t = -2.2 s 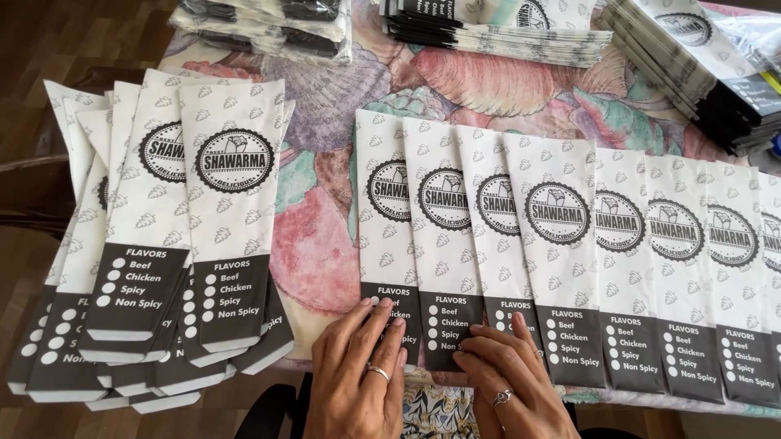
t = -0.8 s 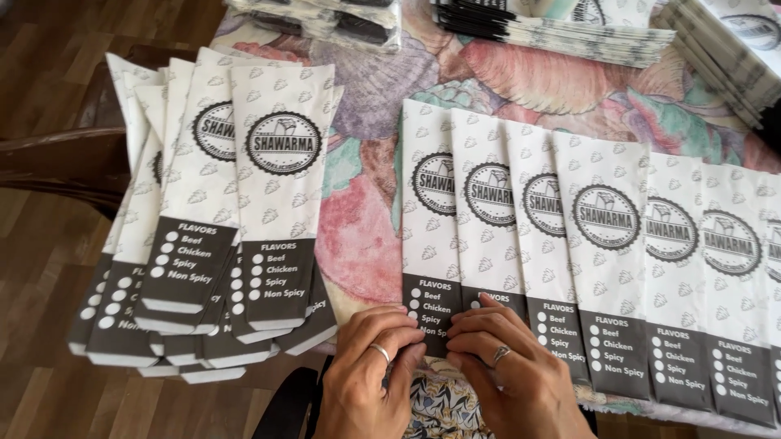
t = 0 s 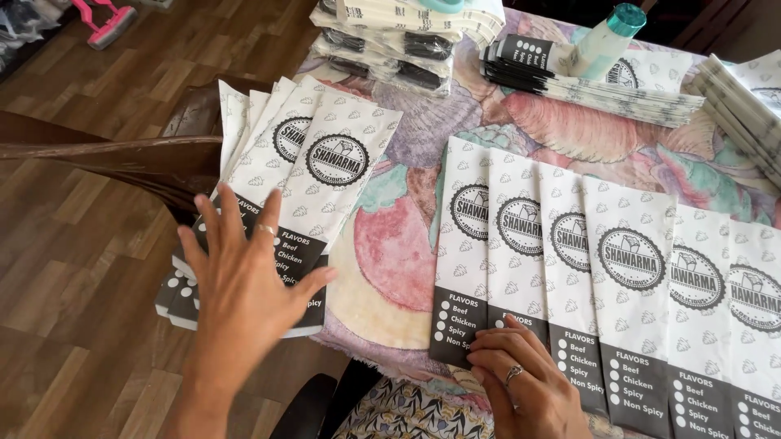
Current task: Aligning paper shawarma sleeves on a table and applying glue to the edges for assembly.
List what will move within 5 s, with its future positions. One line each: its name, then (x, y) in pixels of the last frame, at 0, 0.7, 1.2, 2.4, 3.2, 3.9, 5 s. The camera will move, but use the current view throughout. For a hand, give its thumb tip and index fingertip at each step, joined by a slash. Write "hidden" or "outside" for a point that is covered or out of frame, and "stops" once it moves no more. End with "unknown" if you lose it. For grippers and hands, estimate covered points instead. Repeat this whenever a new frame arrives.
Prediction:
shawarma paper sleeve: (325, 187) (311, 191) (419, 226) (419, 238) (418, 235) (409, 234) (409, 234)
shawarma paper sleeve: (271, 171) (271, 171) (271, 171) (271, 171) (271, 171) (275, 181) (309, 179)
left hand: (336, 269)/(273, 187) (308, 239)/(272, 198) (399, 298)/(400, 263) (389, 354)/(390, 339) (372, 337)/(395, 328) (292, 260)/(256, 219) (280, 244)/(265, 237)
right hand: (475, 362)/(467, 363) (471, 365)/(465, 367) (475, 366)/(464, 364) (408, 366)/(411, 359) (421, 347)/(421, 356) (418, 348)/(416, 353) (413, 353)/(397, 347)

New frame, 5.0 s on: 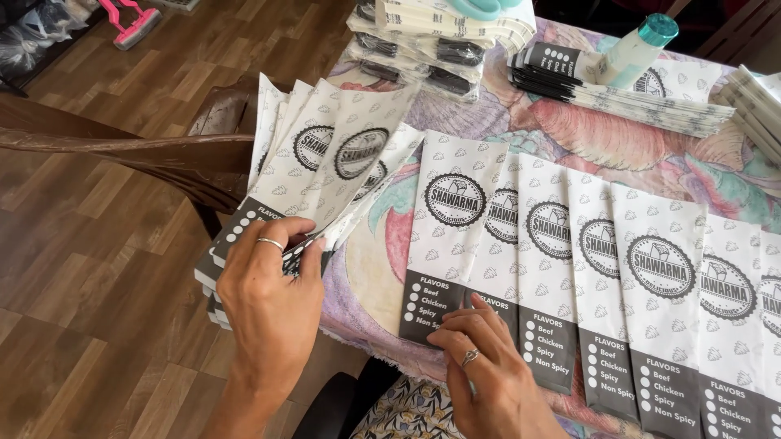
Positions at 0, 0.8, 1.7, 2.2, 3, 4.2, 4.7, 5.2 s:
shawarma paper sleeve: (345, 174) (146, 184) (352, 164) (397, 210) (396, 208) (397, 206) (461, 201) hidden
right hand: (445, 346)/(429, 339) (379, 194)/(333, 193) (449, 162)/(469, 115) (449, 155)/(455, 115) (395, 325)/(396, 311) (393, 315)/(392, 312) (442, 305)/(423, 306) outside

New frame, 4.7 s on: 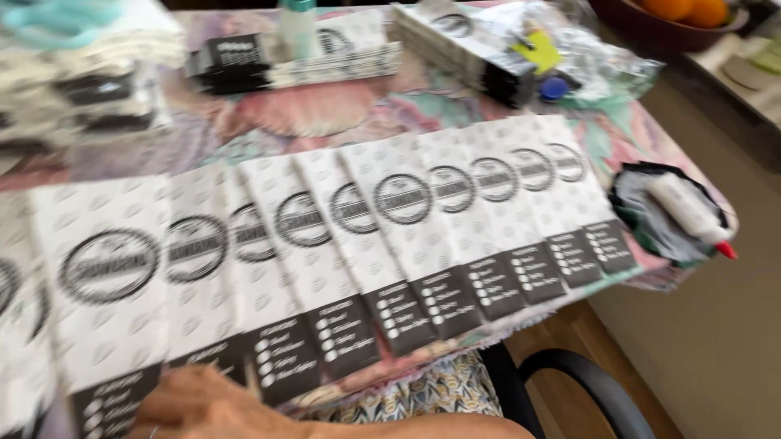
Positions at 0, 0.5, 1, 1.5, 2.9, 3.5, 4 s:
white glue bottle with red tip: (689, 211) (691, 195) outside (719, 249) (699, 254) (742, 256) (693, 256)
right hand: outside (681, 205)/(703, 179) (755, 233)/outside (690, 275)/(715, 249) (675, 278)/(701, 256) (749, 266)/(747, 253) (666, 284)/(688, 255)

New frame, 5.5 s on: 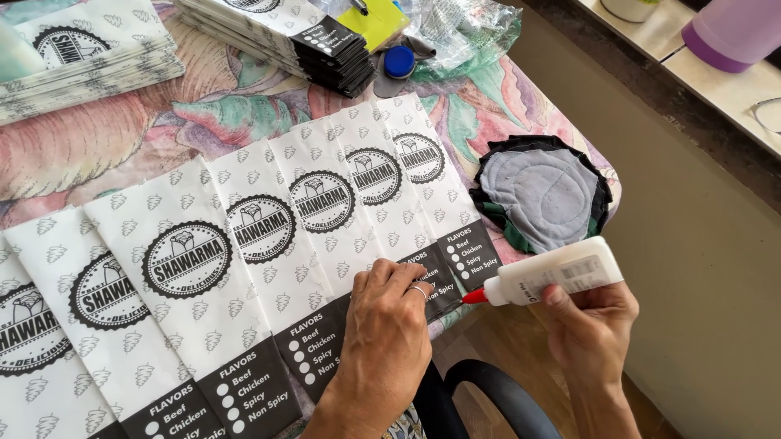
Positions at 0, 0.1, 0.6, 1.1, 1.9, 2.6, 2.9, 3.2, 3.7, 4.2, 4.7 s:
white glue bottle with red tip: (549, 274) (562, 271) (497, 303) (463, 325) (473, 317) (424, 339) (369, 373) (437, 338) (377, 367) (438, 334) (290, 416)
left hand: (416, 297)/(428, 288) (414, 303)/(427, 285) (396, 361)/(380, 314) (401, 374)/(376, 316) (364, 330)/(374, 320) (344, 401)/(323, 348) (337, 416)/(321, 353) (341, 388)/(322, 352) (310, 378)/(318, 350) (276, 405)/(262, 379) outside/(252, 390)
right hand: (549, 291)/(561, 266) (568, 283)/(573, 265) (497, 333)/(506, 291) (453, 361)/(467, 314) (470, 349)/(480, 303) (417, 374)/(431, 321) (356, 416)/(375, 350) (435, 373)/(451, 317) (363, 403)/(384, 350) (441, 360)/(443, 321) outside/(295, 394)

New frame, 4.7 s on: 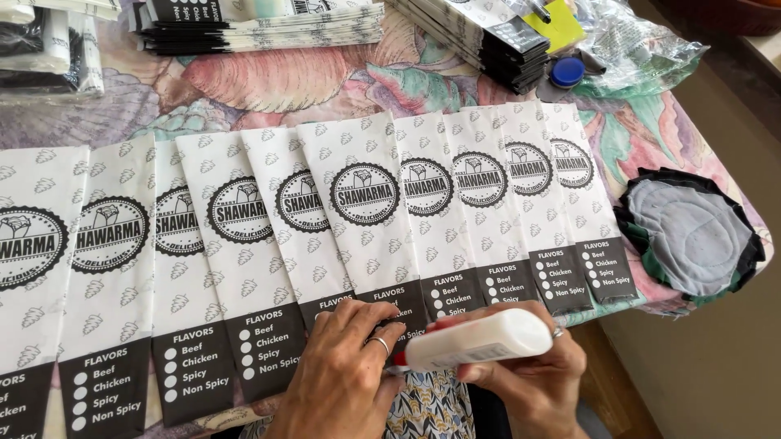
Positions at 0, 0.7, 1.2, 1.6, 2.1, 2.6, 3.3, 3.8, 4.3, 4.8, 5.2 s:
white glue bottle with red tip: (475, 341) (499, 342) (526, 333) (498, 336) (387, 360) (448, 356) (474, 344) (372, 360) (308, 378) (347, 368) (340, 377)
left hand: (401, 385)/(397, 321) (403, 347)/(400, 324) (390, 339)/(401, 320) (358, 355)/(349, 331) (351, 386)/(341, 345) (354, 365)/(345, 344) (321, 361)/(343, 340) (283, 399)/(274, 352) (282, 411)/(269, 354) (272, 382)/(267, 354) (245, 381)/(268, 350)
right hand: (459, 374)/(474, 327) (484, 371)/(500, 333) (524, 360)/(540, 327) (496, 364)/(502, 320) (370, 405)/(392, 339) (442, 392)/(520, 364) (478, 377)/(499, 328) (358, 399)/(381, 337) (287, 427)/(313, 354) (326, 411)/(353, 343) (343, 416)/(388, 382)

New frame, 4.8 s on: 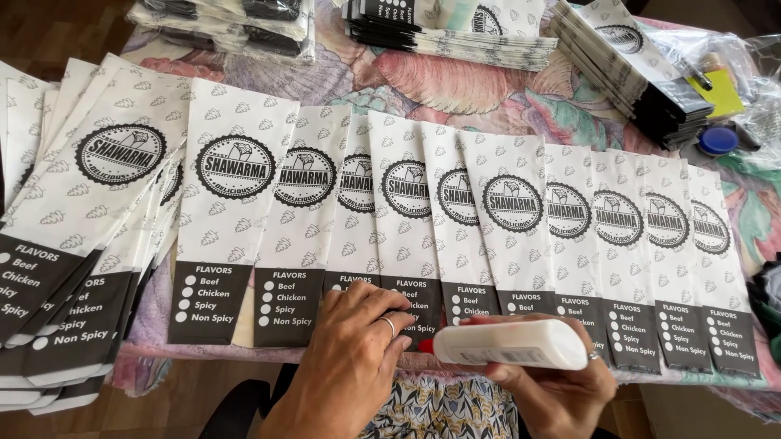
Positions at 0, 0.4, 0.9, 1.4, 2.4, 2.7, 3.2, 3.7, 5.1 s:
white glue bottle with red tip: (506, 344) (512, 348) (477, 333) (406, 330) (440, 339) (475, 336) (401, 303) (388, 290) outside
left hand: (410, 340)/(411, 315) (385, 332)/(409, 312) (352, 339)/(353, 311) (347, 366)/(349, 315) (325, 341)/(349, 317) (318, 341)/(341, 314) (296, 344)/(277, 326) (270, 303)/(264, 325) (213, 228)/(253, 280)
right hand: (488, 374)/(508, 325) (493, 385)/(584, 360) (465, 369)/(484, 320) (388, 363)/(408, 318) (425, 373)/(453, 321) (470, 367)/(491, 322) (397, 327)/(412, 310) (395, 301)/(396, 273) outside

